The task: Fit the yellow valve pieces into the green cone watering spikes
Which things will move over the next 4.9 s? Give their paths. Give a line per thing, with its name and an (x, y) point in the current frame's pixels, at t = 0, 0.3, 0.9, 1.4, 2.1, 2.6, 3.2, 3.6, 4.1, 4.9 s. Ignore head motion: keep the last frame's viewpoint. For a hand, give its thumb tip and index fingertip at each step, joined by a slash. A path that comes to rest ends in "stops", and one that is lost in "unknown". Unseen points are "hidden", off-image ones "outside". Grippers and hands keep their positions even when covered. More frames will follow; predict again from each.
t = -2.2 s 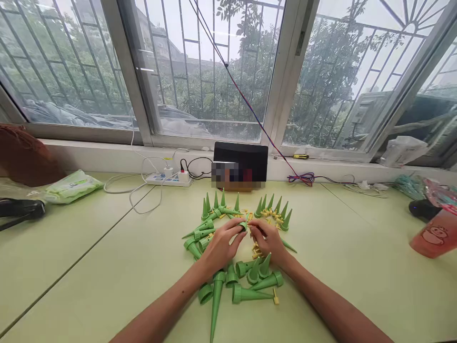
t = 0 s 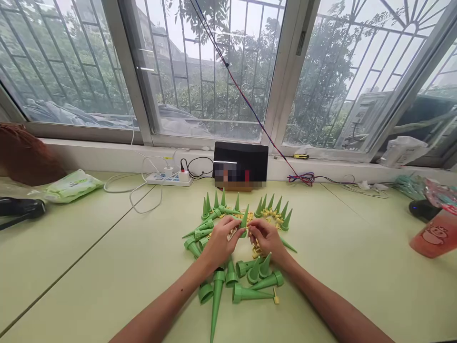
left hand: (243, 228)/(244, 228) (242, 228)/(245, 225) (239, 222)/(237, 238) (243, 224)/(234, 241) (244, 229)/(236, 238) (240, 226)/(241, 226) (238, 216)/(239, 244) (239, 217)/(242, 244) (243, 222)/(238, 241) (248, 232)/(245, 227)

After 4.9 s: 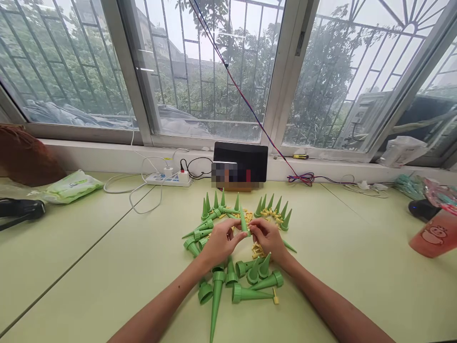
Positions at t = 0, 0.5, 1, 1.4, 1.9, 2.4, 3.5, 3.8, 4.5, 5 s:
left hand: (247, 232)/(245, 227) (246, 235)/(246, 225) (244, 235)/(247, 226) (238, 220)/(239, 226) (242, 222)/(235, 246) (244, 225)/(236, 246) (247, 232)/(240, 237) (247, 232)/(242, 230) (242, 229)/(244, 221) (238, 218)/(236, 238)

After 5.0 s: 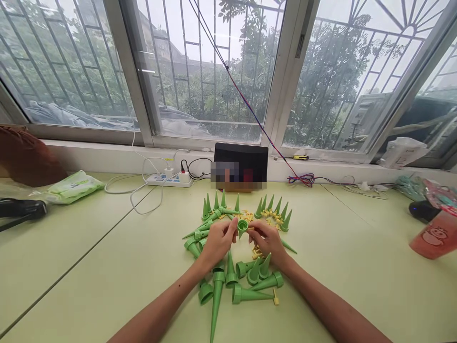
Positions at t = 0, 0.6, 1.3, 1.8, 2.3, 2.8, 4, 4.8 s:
left hand: (239, 218)/(237, 239) (240, 217)/(240, 245) (244, 225)/(234, 240) (245, 227)/(241, 237) (246, 231)/(244, 231) (244, 232)/(246, 229) (242, 221)/(239, 246) (246, 231)/(240, 237)

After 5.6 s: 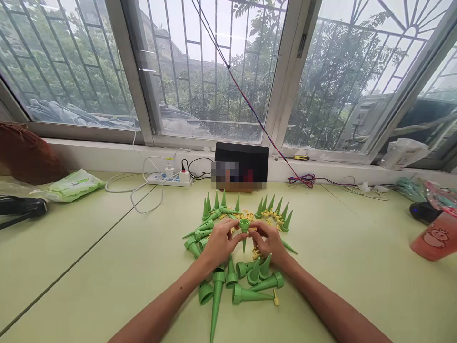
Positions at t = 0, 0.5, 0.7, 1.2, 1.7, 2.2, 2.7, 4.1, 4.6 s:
left hand: (247, 232)/(241, 232) (247, 231)/(244, 227) (246, 231)/(245, 225) (245, 230)/(247, 224) (240, 219)/(239, 241) (240, 219)/(243, 247) (244, 224)/(240, 244) (243, 233)/(250, 225) (243, 227)/(245, 222)

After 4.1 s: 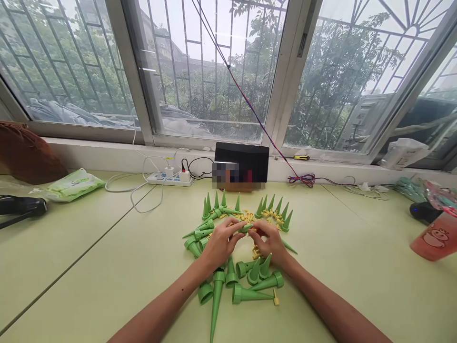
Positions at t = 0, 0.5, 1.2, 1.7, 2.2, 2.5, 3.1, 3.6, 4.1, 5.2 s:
left hand: (243, 232)/(250, 225) (243, 227)/(245, 222) (243, 224)/(239, 247) (247, 230)/(237, 244) (247, 233)/(239, 238) (245, 231)/(237, 237) (246, 230)/(247, 226) (245, 232)/(247, 225) (239, 222)/(238, 234) (242, 220)/(242, 244)

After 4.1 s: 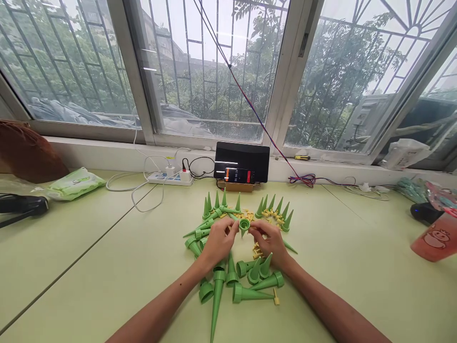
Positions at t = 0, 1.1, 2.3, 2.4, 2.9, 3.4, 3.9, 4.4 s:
left hand: (240, 221)/(239, 234) (243, 220)/(242, 244) (243, 221)/(243, 245) (244, 222)/(238, 247) (246, 225)/(235, 241) (246, 225)/(232, 244) (246, 227)/(242, 241) (247, 233)/(242, 239)

